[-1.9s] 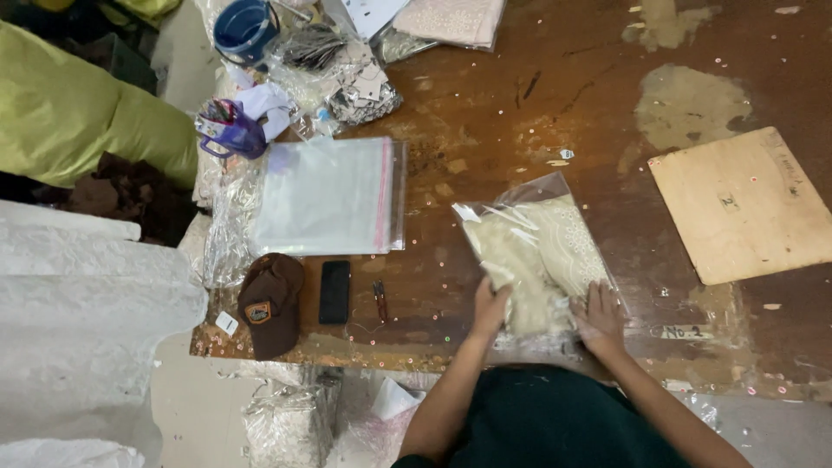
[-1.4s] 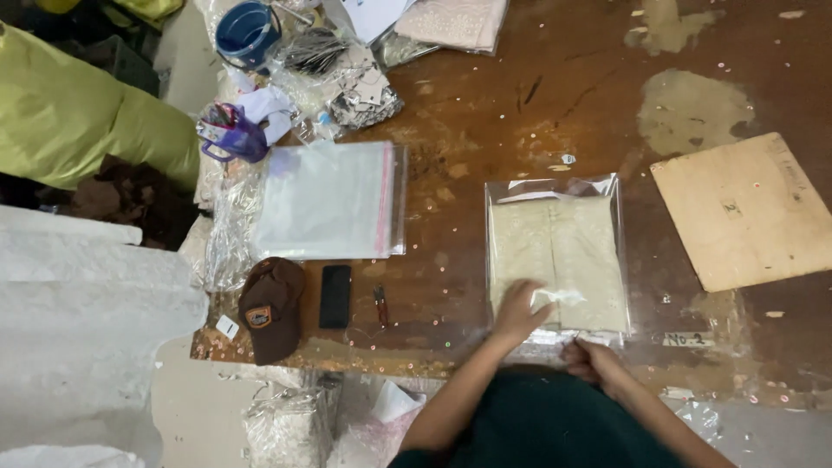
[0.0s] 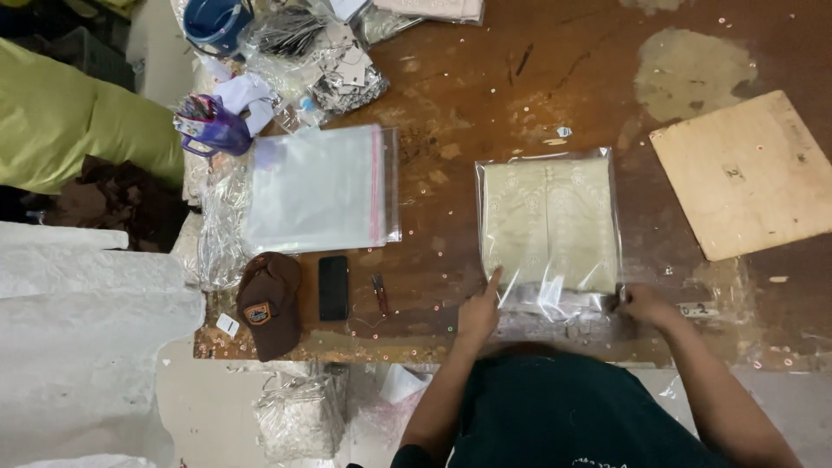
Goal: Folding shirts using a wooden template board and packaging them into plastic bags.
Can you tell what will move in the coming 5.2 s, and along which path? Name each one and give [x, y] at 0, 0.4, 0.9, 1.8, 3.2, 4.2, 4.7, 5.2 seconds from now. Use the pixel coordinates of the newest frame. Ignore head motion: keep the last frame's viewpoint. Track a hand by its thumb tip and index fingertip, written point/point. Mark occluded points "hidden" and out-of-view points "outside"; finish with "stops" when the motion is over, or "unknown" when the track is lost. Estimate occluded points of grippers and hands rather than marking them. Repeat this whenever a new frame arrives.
cream folded shirt in clear plastic bag: [547, 230] [560, 251] [552, 225] [555, 224] [544, 224] [547, 233] stops
left hand: [493, 307]/[498, 271] [490, 320]/[507, 287] [496, 300]/[493, 292] [502, 291]/[514, 303] [480, 286]/[482, 289] [474, 322]/[494, 309] [506, 307]/[495, 302] [547, 294]/[555, 270]
right hand: [623, 307]/[623, 306] [629, 331]/[623, 331] [599, 298]/[601, 279] [511, 325]/[508, 315] [787, 313]/outside [621, 331]/[607, 310] [607, 320]/[608, 306] [618, 341]/[610, 320]

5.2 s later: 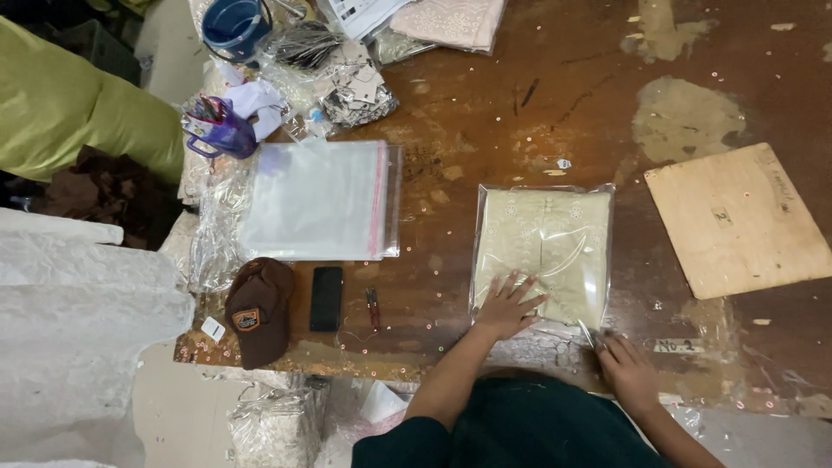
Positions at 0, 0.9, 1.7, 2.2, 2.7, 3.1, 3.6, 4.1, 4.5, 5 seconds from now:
cream folded shirt in clear plastic bag: [542, 257] [545, 264] [544, 260] [542, 257] [540, 281] [539, 283] [540, 282] [553, 259] [528, 283] [529, 279]
left hand: [538, 317]/[546, 294] [520, 353]/[533, 325] [453, 344]/[483, 327] [472, 314]/[469, 314] [469, 322]/[470, 319] [523, 352]/[528, 319] [476, 323]/[462, 318] [582, 342]/[584, 318] [514, 301]/[508, 286] [518, 289]/[516, 265]
right hand: [603, 369]/[597, 348] [576, 368]/[576, 342] [587, 378]/[585, 337] [589, 365]/[594, 330] [600, 337]/[602, 336] [529, 359]/[528, 322] [572, 364]/[586, 325] [533, 354]/[530, 348] [532, 337]/[523, 328] [523, 298]/[533, 270]

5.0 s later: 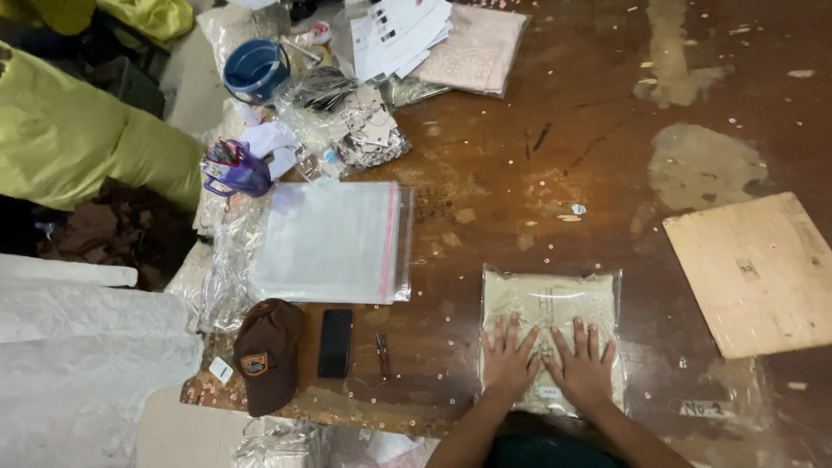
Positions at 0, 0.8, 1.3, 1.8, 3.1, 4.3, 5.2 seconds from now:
cream folded shirt in clear plastic bag: [551, 341] [551, 348] [548, 334] [549, 354] [549, 352] [458, 70] [458, 70]
left hand: [541, 354]/[537, 326] [537, 335]/[534, 312] [538, 356]/[535, 327] [545, 394]/[537, 359] [535, 396]/[530, 362] [519, 403]/[508, 367] [514, 401]/[503, 367]
right hand: [544, 359]/[554, 328] [543, 349]/[552, 319] [544, 357]/[554, 324] [546, 390]/[556, 355] [570, 395]/[580, 369] [530, 403]/[520, 374] [525, 399]/[525, 373]

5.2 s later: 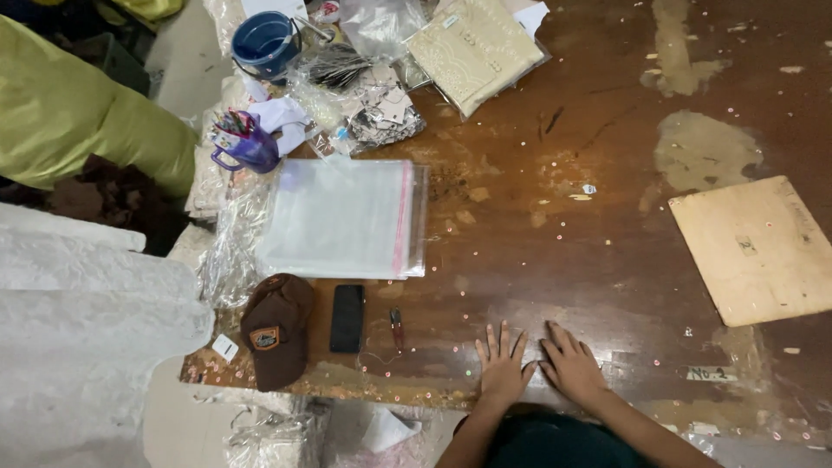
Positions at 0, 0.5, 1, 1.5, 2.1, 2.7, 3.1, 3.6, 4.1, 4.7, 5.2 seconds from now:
left hand: [538, 362]/[524, 332] [531, 365]/[522, 333] [541, 364]/[537, 347] [594, 367]/[579, 348] [593, 438]/[578, 410] outside outside outside outside outside outside
right hand: [544, 365]/[542, 340] [543, 349]/[549, 325] [552, 355]/[551, 331] [594, 353]/[583, 329] [613, 365]/[603, 339] outside outside outside outside outside [647, 426]/[644, 423]

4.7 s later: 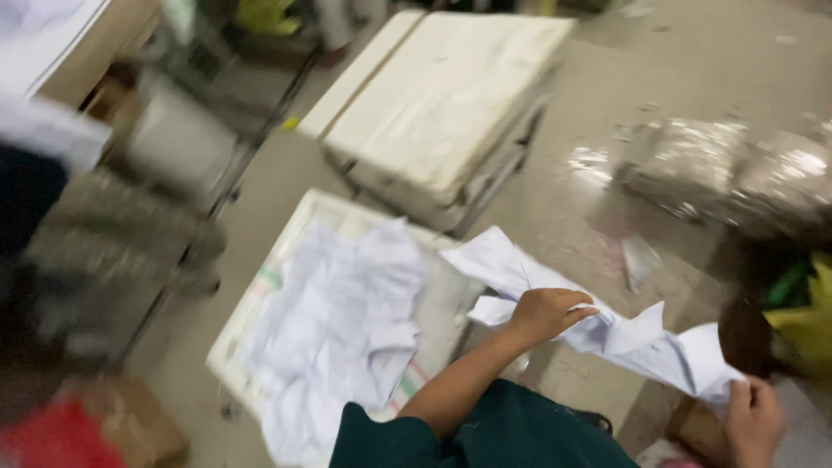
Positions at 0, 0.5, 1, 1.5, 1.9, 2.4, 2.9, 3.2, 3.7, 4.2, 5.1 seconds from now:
white short-sleeved shirt: [611, 331] outside outside outside outside outside outside outside outside outside outside
left hand: [593, 312]/[587, 304] outside outside outside outside outside outside outside outside outside outside
right hand: [738, 381]/[738, 384] outside outside unknown

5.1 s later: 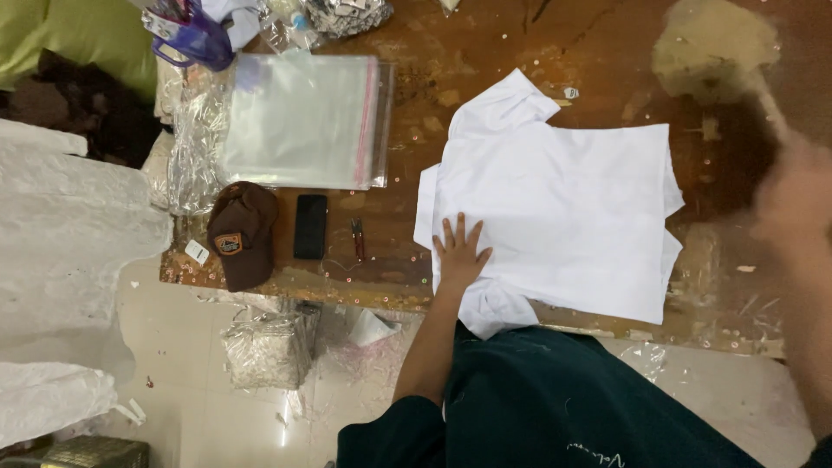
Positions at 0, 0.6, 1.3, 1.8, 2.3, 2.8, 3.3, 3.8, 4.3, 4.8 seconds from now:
white short-sleeved shirt: [553, 214] [553, 214] [553, 214] [561, 205] [575, 191] [571, 194] [569, 177] [562, 178] [562, 193] [561, 204]
wooden template board: [772, 114] [492, 199] [480, 202] stops
left hand: [490, 245]/[480, 220] [428, 230]/[419, 223] [421, 233]/[410, 227] [482, 300]/[466, 316] [481, 230]/[484, 227] [506, 258]/[508, 238] [479, 179]/[479, 168] [510, 89]/[491, 73] [477, 199]/[483, 191] [499, 160]/[488, 137]
right hand: [774, 192]/[777, 184] [505, 272]/[495, 252] [538, 274]/[533, 254] [646, 295]/[671, 310] [663, 270]/[666, 268] [550, 276]/[555, 249] [633, 203]/[646, 190] [617, 128]/[619, 114] [632, 182]/[634, 174] [607, 179]/[620, 158]

